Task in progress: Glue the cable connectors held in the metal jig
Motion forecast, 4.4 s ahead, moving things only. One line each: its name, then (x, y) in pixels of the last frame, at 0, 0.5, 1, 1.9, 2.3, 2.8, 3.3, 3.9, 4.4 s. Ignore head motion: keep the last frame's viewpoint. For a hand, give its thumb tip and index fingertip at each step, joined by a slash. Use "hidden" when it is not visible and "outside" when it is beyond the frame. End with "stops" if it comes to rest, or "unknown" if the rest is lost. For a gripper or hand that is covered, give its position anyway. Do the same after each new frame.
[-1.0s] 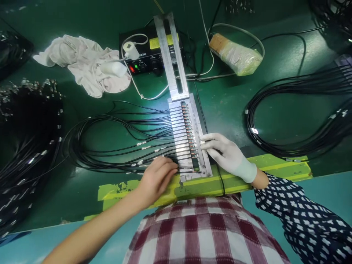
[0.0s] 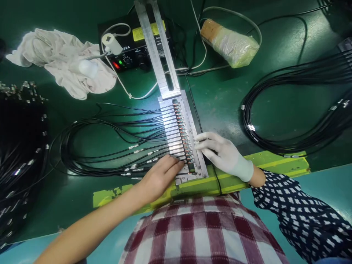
plastic-wrapped syringe sleeve: (230, 44) (230, 44) (230, 44) (230, 44) (230, 44) (257, 14) (202, 161) (205, 172) (197, 22)
glue dispensing syringe: hidden hidden hidden hidden hidden hidden hidden (310, 109) (314, 95)
left hand: (175, 171)/(186, 163) (171, 176)/(181, 164) (164, 182)/(177, 172) (165, 177)/(176, 169) (165, 178)/(177, 169) (162, 175)/(167, 171) (193, 196)/(187, 148) (186, 205)/(206, 149) (226, 30)/(190, 21)
right hand: (203, 148)/(195, 150) (202, 148)/(195, 150) (202, 148)/(195, 149) (202, 146)/(196, 149) (203, 136)/(195, 137) outside unknown

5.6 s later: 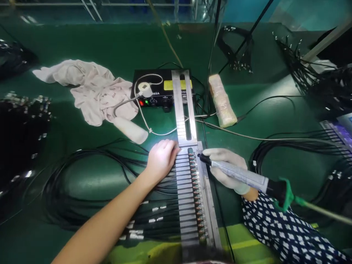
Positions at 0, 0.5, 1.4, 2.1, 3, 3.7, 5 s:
glue dispensing syringe: (245, 177) (242, 173) stops

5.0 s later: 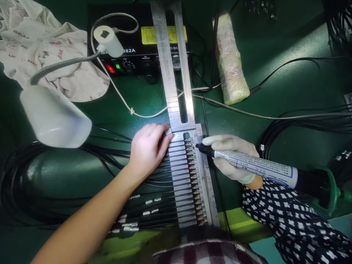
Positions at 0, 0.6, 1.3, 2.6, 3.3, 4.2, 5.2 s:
glue dispensing syringe: (261, 169) (264, 180) (265, 180) (266, 189) (267, 188) (267, 185) hidden
right hand: (212, 158)/(211, 149) (213, 167)/(214, 157) (213, 165)/(215, 156) (214, 171)/(215, 163) (215, 174)/(216, 163) (217, 170)/(217, 160) unknown

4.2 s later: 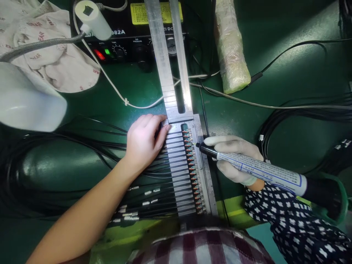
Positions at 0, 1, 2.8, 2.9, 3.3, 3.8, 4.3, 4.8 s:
glue dispensing syringe: (267, 173) hidden (270, 191) (271, 192) (270, 190) (276, 201) (270, 195) (274, 197)

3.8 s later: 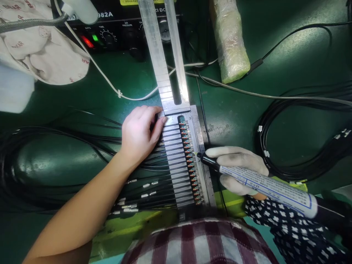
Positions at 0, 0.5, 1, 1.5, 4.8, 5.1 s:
glue dispensing syringe: (273, 190) (267, 185) (271, 186) (271, 183) (267, 180) (270, 181)
right hand: (215, 169)/(216, 160) (213, 170)/(214, 159) (216, 171)/(218, 160) (213, 170)/(215, 160) (216, 173)/(222, 158) (210, 179)/(211, 157)

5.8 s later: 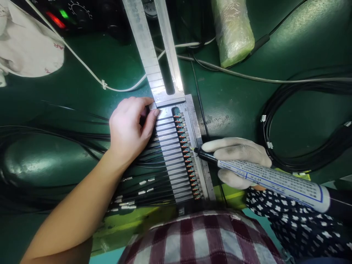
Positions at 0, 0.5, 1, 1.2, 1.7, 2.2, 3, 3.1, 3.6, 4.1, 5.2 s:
glue dispensing syringe: (278, 183) (278, 183) (279, 200) (274, 197) (275, 195) (275, 196) (276, 196) (276, 196) (275, 193) hidden (278, 204)
right hand: (214, 171)/(218, 156) (214, 168)/(217, 158) (213, 178)/(218, 166) (213, 175)/(214, 163) (215, 172)/(212, 165) (215, 172)/(211, 165) (216, 174)/(214, 165) stops

